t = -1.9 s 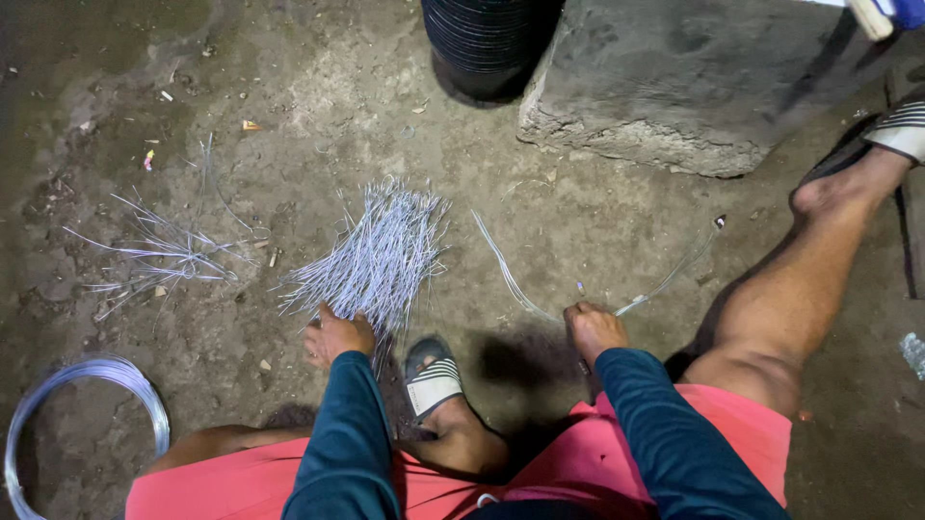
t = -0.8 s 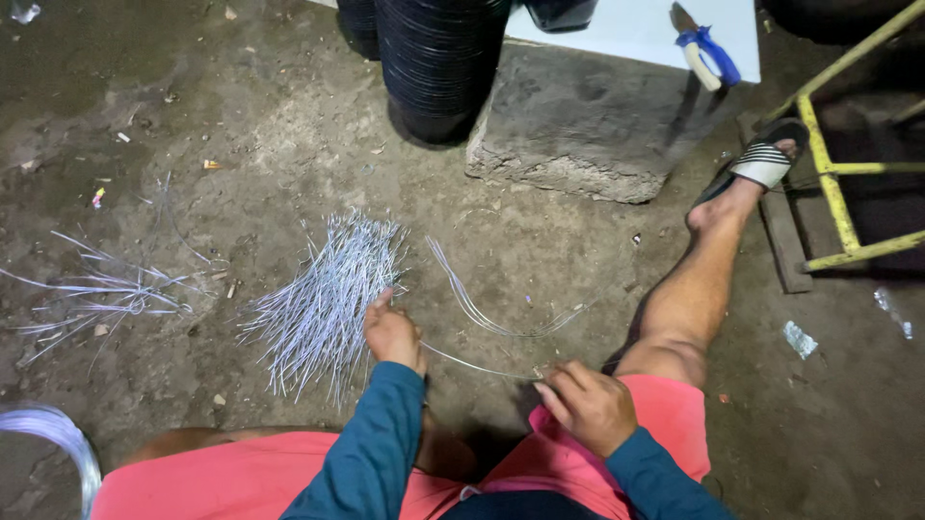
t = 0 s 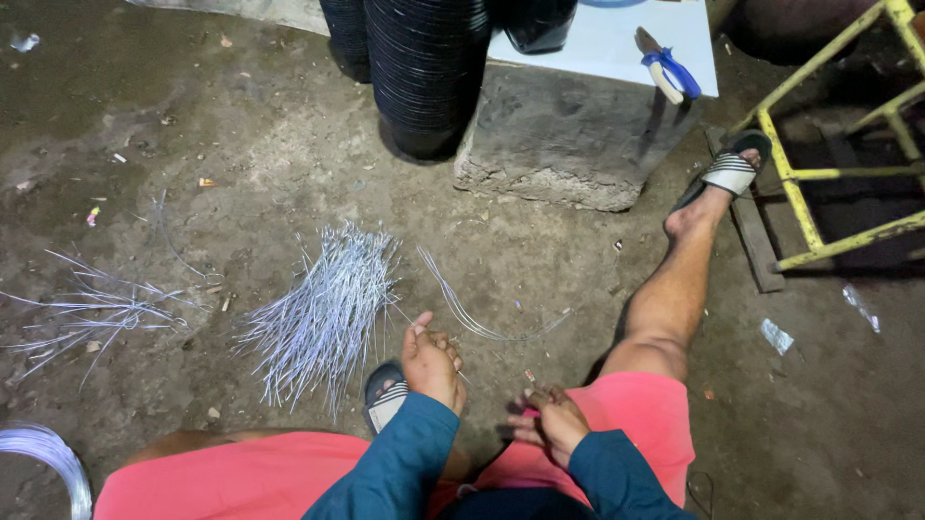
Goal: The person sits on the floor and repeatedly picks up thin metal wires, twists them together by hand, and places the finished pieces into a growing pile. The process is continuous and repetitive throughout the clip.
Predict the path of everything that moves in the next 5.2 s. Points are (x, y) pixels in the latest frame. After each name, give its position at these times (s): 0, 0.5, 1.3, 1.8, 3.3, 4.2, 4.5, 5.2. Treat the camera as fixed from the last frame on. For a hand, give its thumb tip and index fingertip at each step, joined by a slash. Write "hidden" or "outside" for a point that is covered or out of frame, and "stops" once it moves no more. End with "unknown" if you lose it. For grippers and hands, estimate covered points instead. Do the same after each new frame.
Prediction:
thin silver wire: (499, 404) (580, 404) (472, 410) (509, 337) (477, 382) (454, 367) (452, 366) (460, 339)
left hand: (422, 327)/(429, 315) (411, 325)/(403, 305) (458, 312)/(465, 300) (497, 325)/(500, 313) (450, 291)/(461, 285) (404, 277)/(406, 273) (395, 274)/(396, 270) (383, 266)/(369, 260)
right hand: (534, 396)/(535, 390) (599, 351)/(611, 323) (498, 421)/(479, 422) (528, 320)/(532, 293) (480, 378)/(471, 369) (489, 394)/(486, 401) (494, 399)/(491, 406) (509, 383)/(509, 391)

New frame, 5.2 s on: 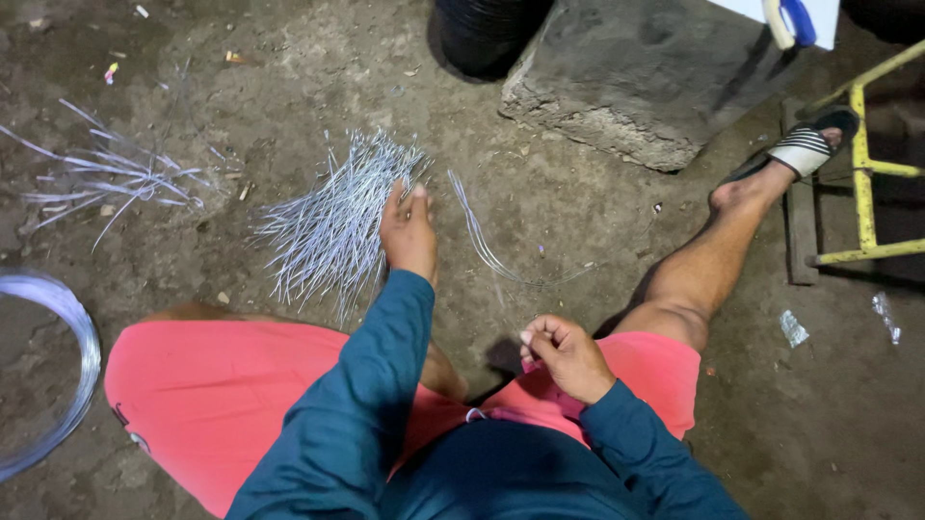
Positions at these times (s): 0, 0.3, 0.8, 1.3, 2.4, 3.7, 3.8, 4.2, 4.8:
thin silver wire: (484, 282) (535, 321) (494, 321) (546, 326) (535, 237) (549, 202) (534, 180) (537, 185) (580, 379)
left hand: (420, 188)/(404, 179) (543, 294)/(539, 284) (553, 326)/(554, 326) (542, 310)/(547, 310) (558, 330)/(555, 341) (586, 357)/(577, 357) (594, 363)/(581, 363) (596, 359)/(581, 361) (579, 372)/(569, 390)
right hand: (528, 335)/(526, 343) (557, 321)/(556, 329) (563, 337)/(564, 343) (568, 326)/(558, 333) (575, 347)/(582, 342) (613, 362)/(611, 350) (602, 358)/(595, 362) (598, 361)/(589, 363) (615, 415)/(601, 380)

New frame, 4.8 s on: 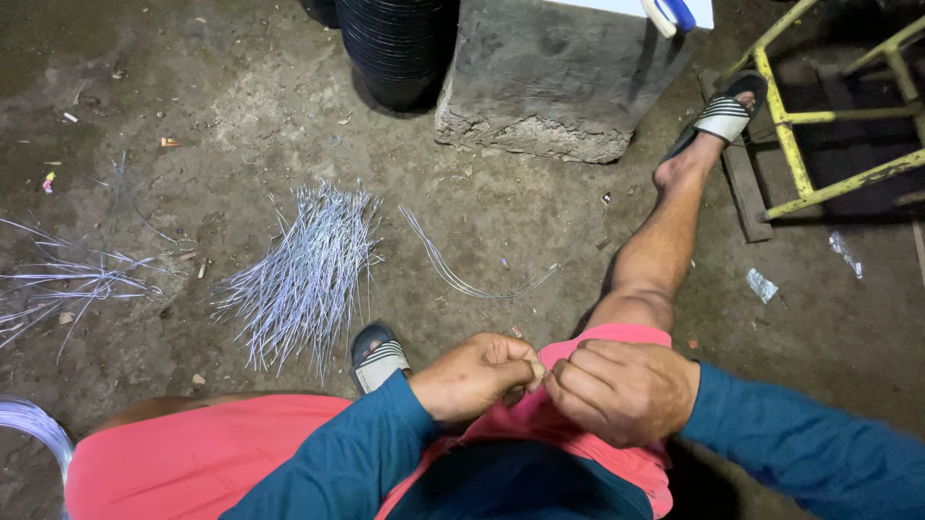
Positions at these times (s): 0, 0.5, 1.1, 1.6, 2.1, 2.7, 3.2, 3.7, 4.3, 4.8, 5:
thin silver wire: (541, 378) (535, 338) (585, 308) (443, 239) (297, 285) hidden hidden hidden hidden hidden hidden
thin silver wire: hidden hidden hidden hidden (507, 298) (511, 293) (488, 323) (504, 342) (500, 367) (463, 390) (467, 386)
left hand: (541, 371)/(535, 391) (525, 339)/(529, 331) (499, 350)/(508, 338) (405, 281)/(407, 272) (293, 305)/(297, 302) (361, 287)/(334, 268) (408, 281)/(396, 269) (395, 278)/(397, 263) (414, 276)/(418, 261) (437, 274)/(448, 274) (443, 274)/(456, 267)
right hand: (577, 406)/(555, 376) (564, 333)/(567, 340) (713, 243)/(707, 256) (617, 227)/(608, 227) (502, 315)/(498, 301) (496, 297)/(496, 296) (500, 330)/(503, 321) (582, 305)/(600, 279) (534, 352)/(523, 331) (493, 409)/(477, 410) (486, 409)/(477, 412)

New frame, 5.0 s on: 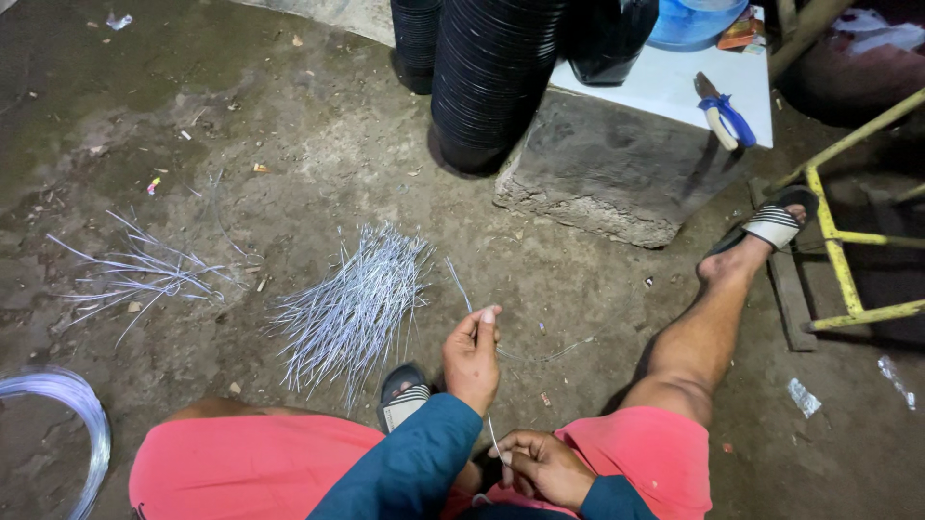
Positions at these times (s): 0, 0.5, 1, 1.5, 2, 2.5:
thin silver wire: (491, 428) (522, 381) (556, 337) (554, 342) (510, 399) (492, 380)
left hand: (489, 315)/(501, 311) (523, 326)/(530, 309) (550, 348)/(552, 341) (552, 349)/(559, 350) (501, 302)/(510, 305) (474, 288)/(480, 290)
right hand: (505, 457)/(495, 458) (538, 396)/(535, 377) (565, 338)/(565, 336) (567, 342)/(570, 328) (511, 384)/(501, 370) (501, 384)/(494, 390)

